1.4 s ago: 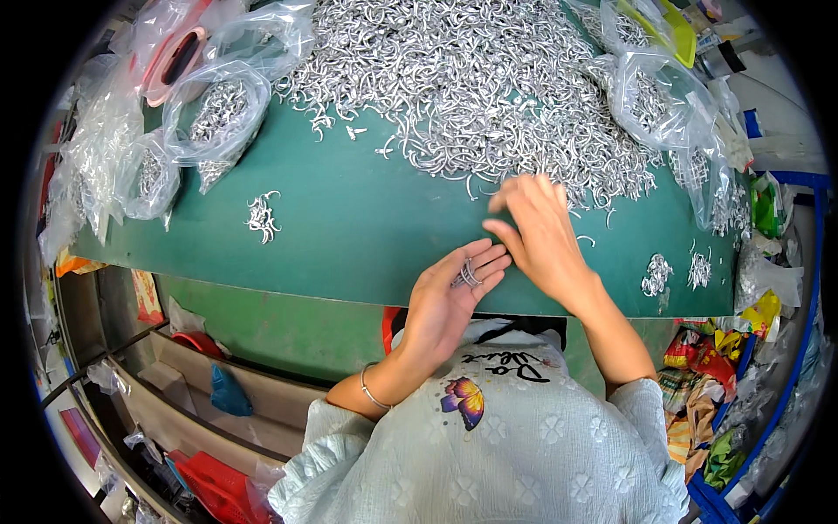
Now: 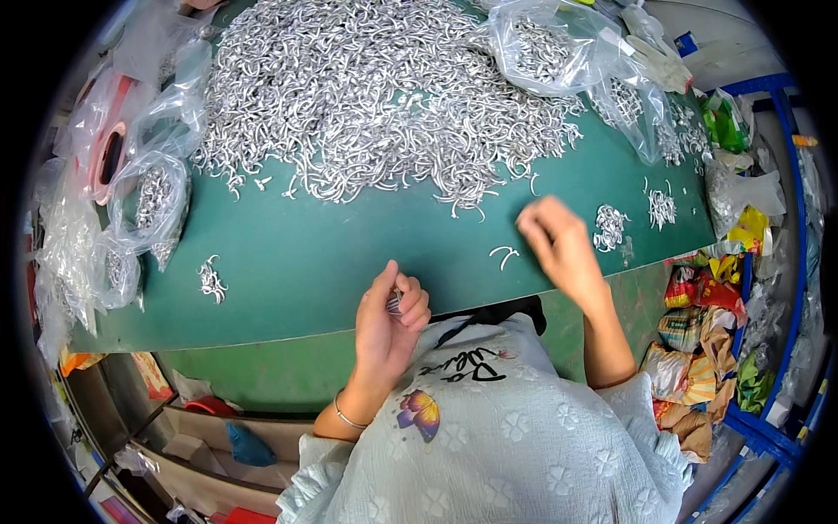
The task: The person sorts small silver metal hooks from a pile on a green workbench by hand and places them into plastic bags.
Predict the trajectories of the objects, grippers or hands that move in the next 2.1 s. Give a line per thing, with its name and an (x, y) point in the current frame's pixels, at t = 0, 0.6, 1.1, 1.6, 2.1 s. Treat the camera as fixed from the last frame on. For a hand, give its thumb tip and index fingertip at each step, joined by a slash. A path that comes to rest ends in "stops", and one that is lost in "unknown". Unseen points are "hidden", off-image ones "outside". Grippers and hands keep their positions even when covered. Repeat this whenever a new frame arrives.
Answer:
small bundle of aligned silver hooks: (394, 303) (461, 272) (464, 275) (439, 312) (417, 329)
loose clump of silver hooks: (463, 187) (463, 187) (463, 187) (432, 214) (385, 231)
left hand: (389, 262)/(402, 287) (452, 244)/(485, 239) (460, 239)/(486, 248) (443, 278)/(465, 282) (424, 302)/(443, 294)
right hand: (519, 230)/(526, 220) (513, 205)/(516, 189) (493, 188)/(498, 171) (459, 226)/(446, 200) (396, 228)/(389, 204)

